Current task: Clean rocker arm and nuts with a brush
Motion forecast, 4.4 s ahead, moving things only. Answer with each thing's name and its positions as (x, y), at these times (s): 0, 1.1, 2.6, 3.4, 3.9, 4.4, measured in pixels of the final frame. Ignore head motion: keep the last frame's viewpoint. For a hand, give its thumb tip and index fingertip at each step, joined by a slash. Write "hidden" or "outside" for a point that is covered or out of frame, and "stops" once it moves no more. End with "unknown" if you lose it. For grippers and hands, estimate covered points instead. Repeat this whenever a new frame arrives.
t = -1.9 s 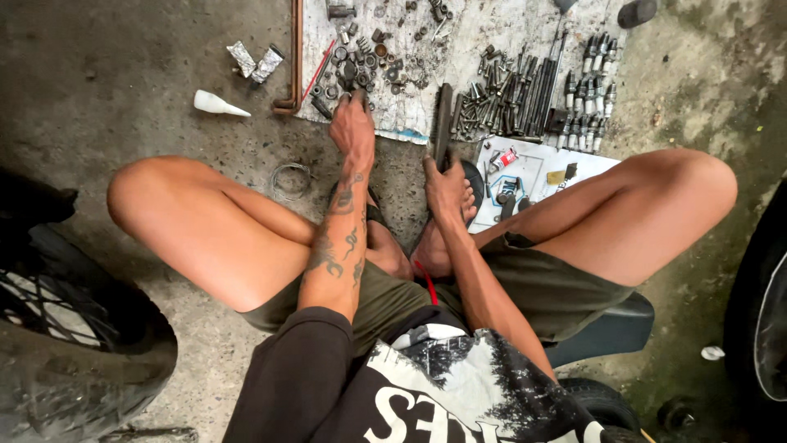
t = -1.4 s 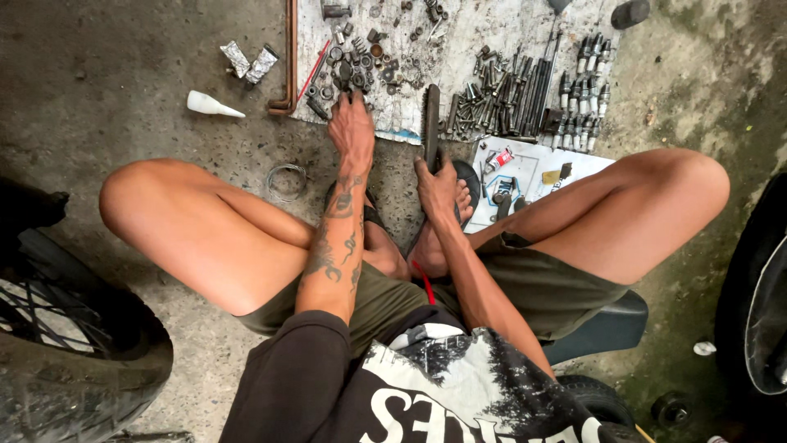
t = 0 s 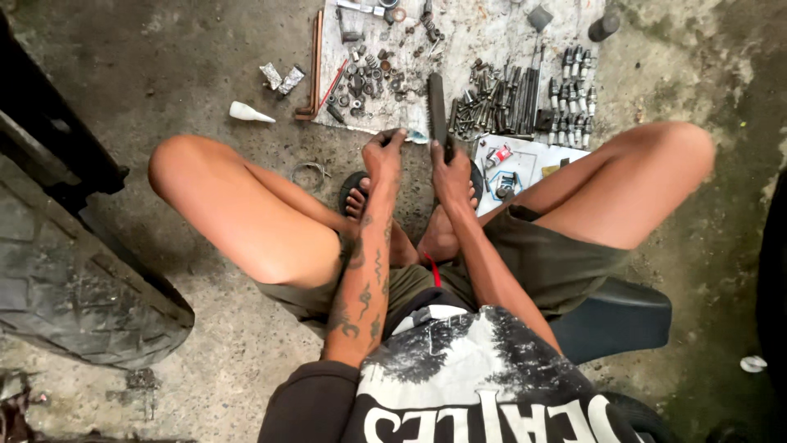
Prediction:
dark wire brush: (438, 116) (428, 119) (451, 114) (445, 117) (450, 116) (423, 121)
small steel flange nut: (400, 133) (404, 138) (427, 139) (422, 145) (432, 145) (410, 138)
left hand: (401, 130)/(400, 133) (408, 135)/(404, 140) (429, 138)/(425, 137) (425, 148)/(423, 148) (431, 145)/(429, 143) (408, 136)/(404, 135)
right hand: (435, 138)/(445, 132) (424, 149)/(434, 135) (433, 147)/(446, 137) (439, 139)/(452, 125) (437, 146)/(451, 129) (419, 153)/(425, 146)

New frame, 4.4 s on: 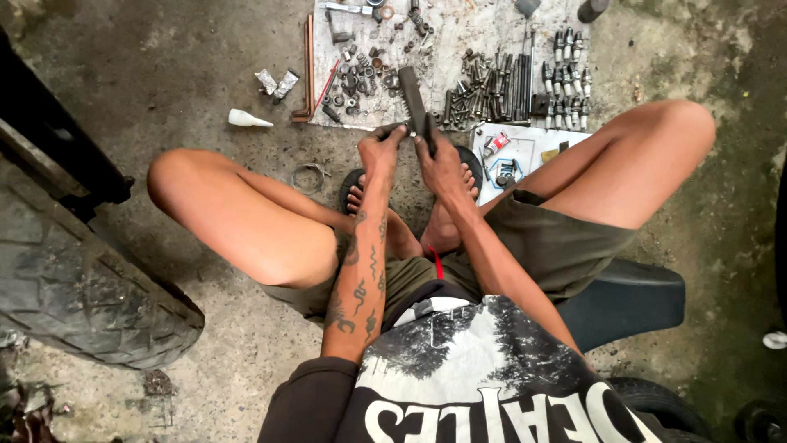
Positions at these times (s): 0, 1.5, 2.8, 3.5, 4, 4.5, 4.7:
dark wire brush: (416, 107) (417, 111) (441, 105) (445, 113) (463, 108) (453, 106) (436, 111)
small steel flange nut: (406, 128) (408, 123) (426, 133) (418, 136) (435, 122) hidden hidden
left hand: (403, 126)/(400, 126) (407, 121)/(403, 122) (426, 135)/(422, 131) (420, 134)/(414, 134) (431, 120)/(427, 122) (403, 129)/(397, 132) (383, 121)/(378, 124)
right hand: (414, 139)/(420, 133) (412, 140)/(419, 135) (434, 134)/(447, 113) (430, 129)/(442, 125) (456, 119)/(462, 121) (448, 123)/(458, 119) (429, 127)/(444, 122)

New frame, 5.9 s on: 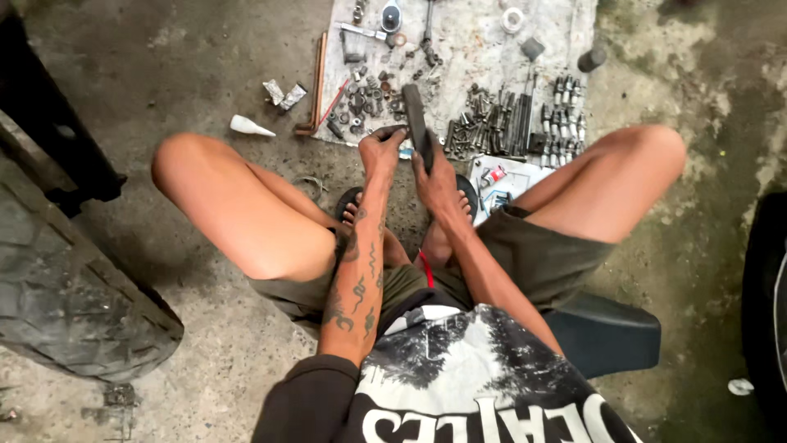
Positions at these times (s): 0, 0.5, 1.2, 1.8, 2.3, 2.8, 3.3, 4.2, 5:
dark wire brush: (417, 123) (434, 117) (406, 134) (432, 126) (431, 126) (427, 125) (409, 126) (434, 123) (418, 131)
small dark steel nut: (403, 132) (414, 144) (394, 144) (412, 150) (419, 150) (404, 145) (395, 144) (419, 146) (398, 145)
left hand: (403, 131)/(400, 128) (416, 143)/(414, 136) (395, 141)/(391, 145) (414, 151)/(408, 153) (420, 148)/(417, 149) (407, 148)/(404, 150) (392, 144)/(389, 146) (419, 148)/(417, 147) (399, 144)/(395, 145)
right hand: (413, 153)/(429, 129) (423, 145)/(439, 124) (402, 164)/(412, 155) (418, 154)/(439, 133) (420, 150)/(437, 138) (420, 149)/(433, 130) (402, 159)/(410, 147) (421, 146)/(433, 137) (416, 146)/(428, 134)

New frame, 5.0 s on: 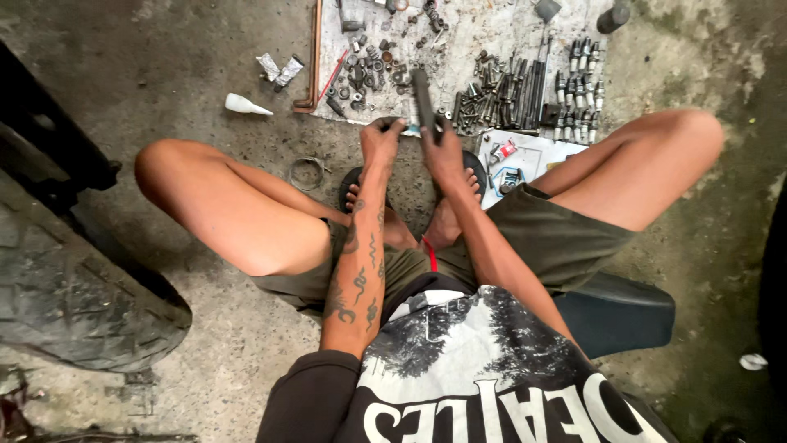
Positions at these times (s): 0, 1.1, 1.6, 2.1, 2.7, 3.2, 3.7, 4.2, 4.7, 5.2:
dark wire brush: (424, 106) (437, 97) (422, 106) (425, 110) (468, 113) (441, 108) (409, 107) (407, 95) (422, 105) (434, 97)
small dark steel nut: (403, 123) (422, 127) (407, 125) (411, 129) (436, 129) (439, 124) stops
small steel hex nut: hidden hidden hidden (356, 105) (356, 105) (356, 105) (359, 101) (394, 111) (402, 113) (418, 123)
left hand: (404, 121)/(400, 122) (422, 125)/(417, 125) (404, 123)/(400, 127) (409, 128)/(405, 131) (436, 123)/(425, 131) (394, 127)/(389, 135) (374, 107)/(371, 97) (395, 107)/(393, 105) (405, 113)/(398, 106) (420, 124)/(417, 118)
right hand: (422, 123)/(434, 109) (427, 126)/(439, 114) (422, 131)/(430, 118) (422, 122)/(435, 117) (457, 129)/(460, 132) (431, 129)/(436, 127) (405, 131)/(413, 134) (409, 118)/(412, 113) (415, 129)/(426, 121) (421, 129)/(428, 122)

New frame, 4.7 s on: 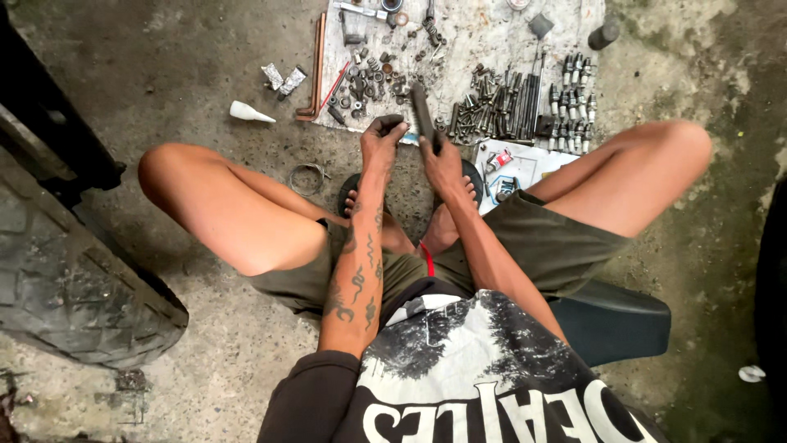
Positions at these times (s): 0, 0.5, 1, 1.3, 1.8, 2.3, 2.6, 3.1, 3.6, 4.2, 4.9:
dark wire brush: (423, 116) (434, 108) (438, 105) (426, 104) (418, 104) (418, 108) (413, 108) (424, 114) (464, 114) (408, 133) (414, 136)
small steel hex nut: (403, 124) (419, 134) (422, 133) (416, 131) (408, 130) (408, 134) (407, 133) (403, 129) (404, 141) (388, 142) (385, 142)
left hand: (407, 124)/(400, 117) (421, 134)/(418, 128) (425, 134)/(424, 129) (416, 130)/(415, 130) (411, 127)/(407, 134) (408, 131)/(405, 143) (406, 128)/(404, 137) (401, 126)/(402, 128) (407, 141)/(403, 137) (391, 139)/(387, 140) (387, 140)/(382, 137)
right hand: (416, 138)/(426, 131) (422, 138)/(429, 132) (426, 133)/(434, 126) (432, 128)/(434, 123) (420, 131)/(422, 117) (416, 136)/(427, 117) (412, 135)/(414, 126) (427, 133)/(428, 131) (461, 130)/(462, 129) (411, 144)/(418, 139) (420, 148)/(426, 141)

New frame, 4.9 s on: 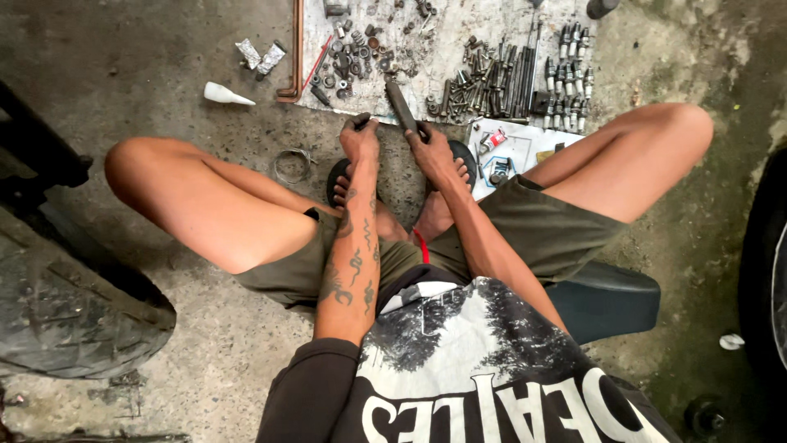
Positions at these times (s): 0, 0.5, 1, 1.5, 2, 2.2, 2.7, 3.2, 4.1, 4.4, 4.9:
dark wire brush: (402, 113) (403, 107) (413, 113) (412, 116) (403, 111) (401, 109) (405, 106) (404, 109) (401, 95) (417, 100) (430, 95)
small steel hex nut: (371, 119) (374, 118) (382, 115) (369, 123) (342, 103) hidden hidden hidden hidden hidden hidden
small grimy metal nut: hidden hidden hidden hidden hidden hidden hidden (319, 93) (382, 109) (392, 114) (412, 128)
left hand: (374, 117)/(369, 114) (376, 114)/(374, 112) (384, 115)/(381, 115) (372, 119)/(369, 122) (349, 101)/(346, 98) (345, 95)/(338, 92) (334, 101)/(332, 98) (342, 100)/(332, 93) (381, 110)/(376, 111) (397, 112)/(390, 108) (410, 127)/(406, 122)

